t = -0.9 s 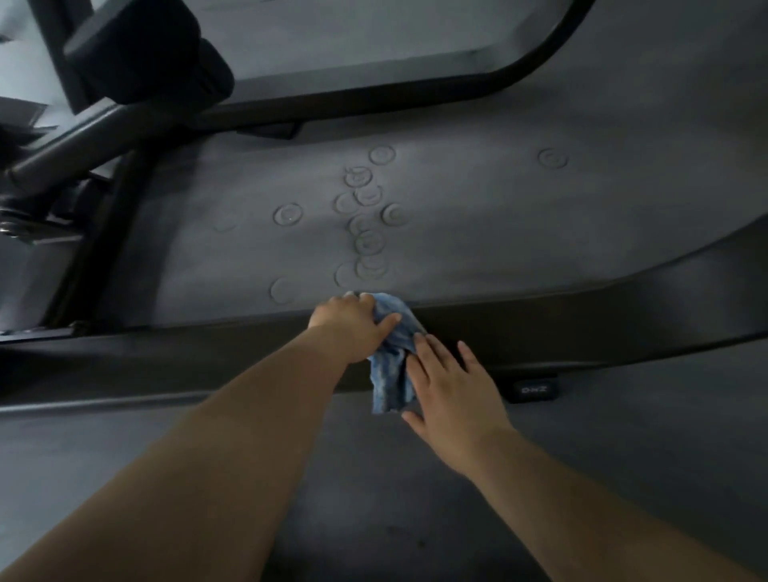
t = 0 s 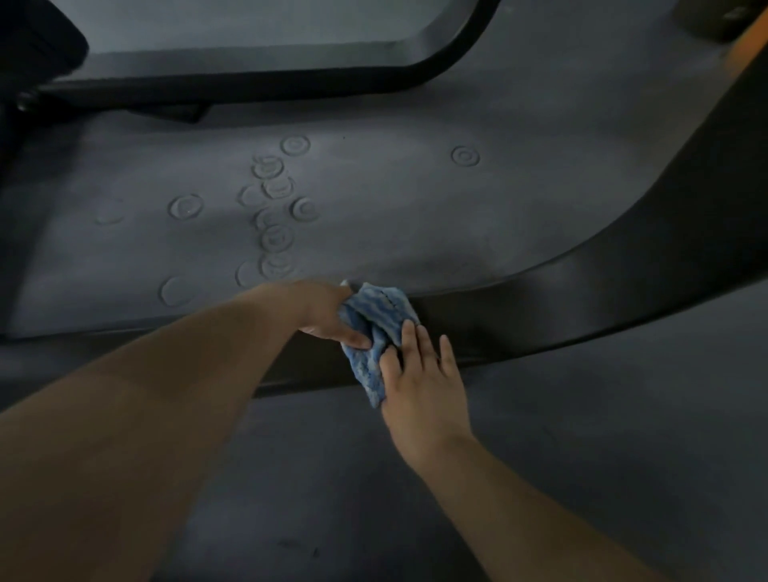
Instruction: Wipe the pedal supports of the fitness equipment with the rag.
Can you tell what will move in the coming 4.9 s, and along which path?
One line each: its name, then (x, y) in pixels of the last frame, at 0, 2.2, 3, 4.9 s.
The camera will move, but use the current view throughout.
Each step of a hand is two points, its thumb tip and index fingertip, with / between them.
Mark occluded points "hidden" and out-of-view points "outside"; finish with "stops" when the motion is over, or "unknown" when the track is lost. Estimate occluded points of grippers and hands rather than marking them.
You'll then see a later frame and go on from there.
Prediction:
blue patterned rag: (378, 330) (694, 279) outside (501, 308)
left hand: (376, 348)/(354, 293) (685, 309)/(641, 239) (737, 236)/outside (462, 299)/(457, 294)
right hand: (386, 416)/(395, 359) (706, 298)/(749, 241) outside (472, 313)/(522, 297)

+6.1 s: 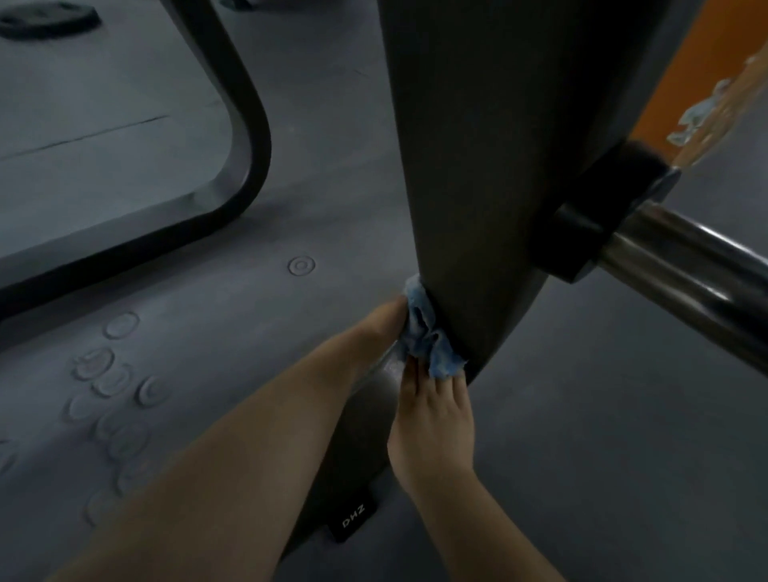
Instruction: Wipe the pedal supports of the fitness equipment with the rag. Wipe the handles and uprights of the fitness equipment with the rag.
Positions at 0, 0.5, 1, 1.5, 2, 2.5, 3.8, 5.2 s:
blue patterned rag: hidden (362, 427) (288, 494) outside outside (661, 265) (612, 256) outside

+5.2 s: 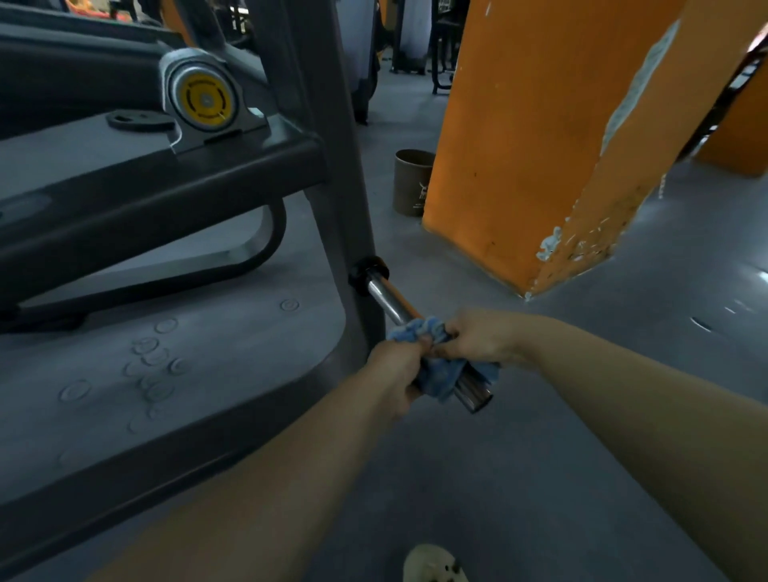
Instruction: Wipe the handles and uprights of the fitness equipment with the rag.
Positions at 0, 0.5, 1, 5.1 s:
blue patterned rag: (438, 360) (478, 404) (387, 292) hidden
left hand: (430, 337)/(435, 342) (468, 389)/(481, 396) (386, 277)/(399, 277) unknown
right hand: (423, 354)/(451, 359) (485, 381)/(491, 387) (384, 282)/(409, 291) unknown

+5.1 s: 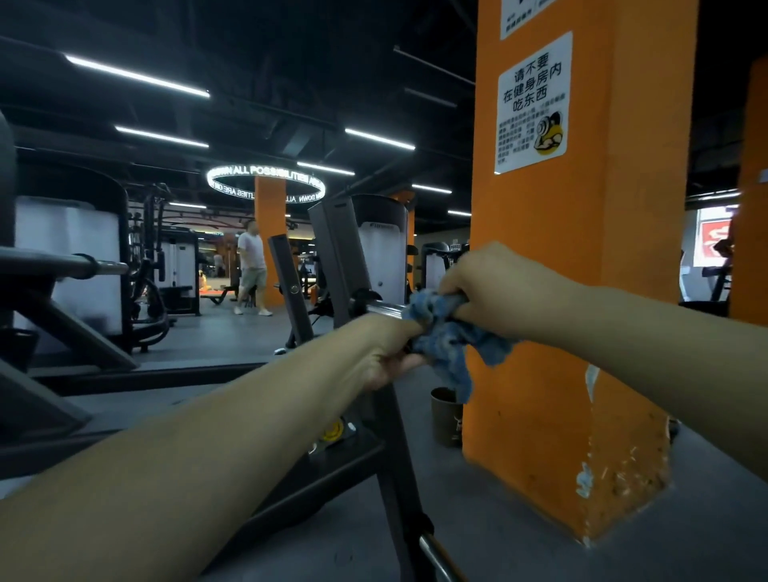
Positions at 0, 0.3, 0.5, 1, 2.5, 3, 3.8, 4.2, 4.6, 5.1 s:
blue patterned rag: (449, 338) (270, 308) (60, 320) outside outside outside (4, 258) outside outside outside
right hand: (454, 297)/(464, 308) (236, 290)/(258, 279) (20, 301)/(61, 288) outside outside outside (19, 265)/(8, 256) outside outside outside

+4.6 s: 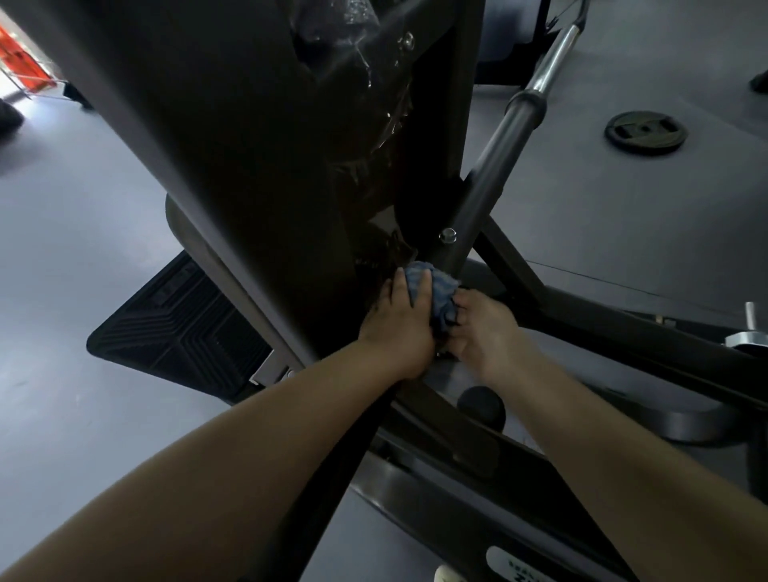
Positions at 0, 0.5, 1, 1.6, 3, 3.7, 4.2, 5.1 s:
blue patterned rag: (434, 294) (436, 283) (397, 346) (322, 430) (312, 498) (310, 507) (361, 456) (329, 473)
left hand: (435, 329)/(422, 264) (434, 315)/(432, 252) (394, 379)/(391, 313) (336, 478)/(367, 454) (321, 531)/(329, 483) (309, 530)/(327, 510) (365, 456)/(309, 389) (336, 489)/(309, 395)
right hand: (451, 299)/(431, 294) (442, 280)/(421, 281) (408, 349)/(391, 345) (408, 417)/(400, 414) (339, 490)/(330, 446) (346, 511)/(348, 462) (376, 459)/(366, 455) (342, 496)/(344, 450)

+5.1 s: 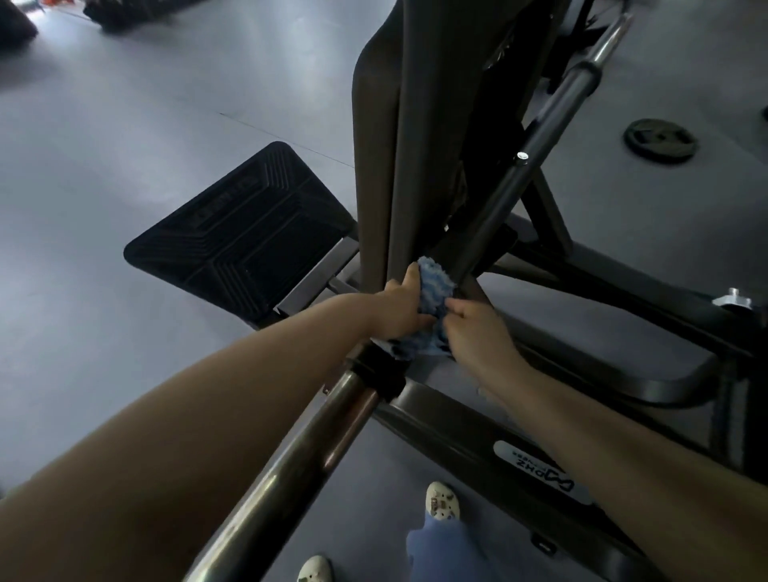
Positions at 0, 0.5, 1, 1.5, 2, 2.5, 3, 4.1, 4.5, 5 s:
blue patterned rag: (430, 307) (390, 355) (378, 399) (366, 395) (368, 398) (343, 436) (335, 434) (284, 500) (350, 413) (261, 539)
left hand: (434, 319)/(411, 256) (368, 345)/(375, 325) (368, 379)/(367, 337) (391, 361)/(393, 369) (378, 399)/(379, 387) (361, 450)/(338, 387) (348, 391)/(356, 399) (282, 483)/(297, 492) (344, 390)/(351, 402) (253, 517)/(271, 527)
right hand: (450, 311)/(443, 292) (392, 394)/(384, 352) (407, 376)/(414, 379) (379, 363)/(390, 366) (372, 387)/(365, 383) (376, 462)/(392, 454) (354, 406)/(350, 397) (286, 474)/(306, 456) (351, 384)/(373, 394) (259, 513)/(278, 508)

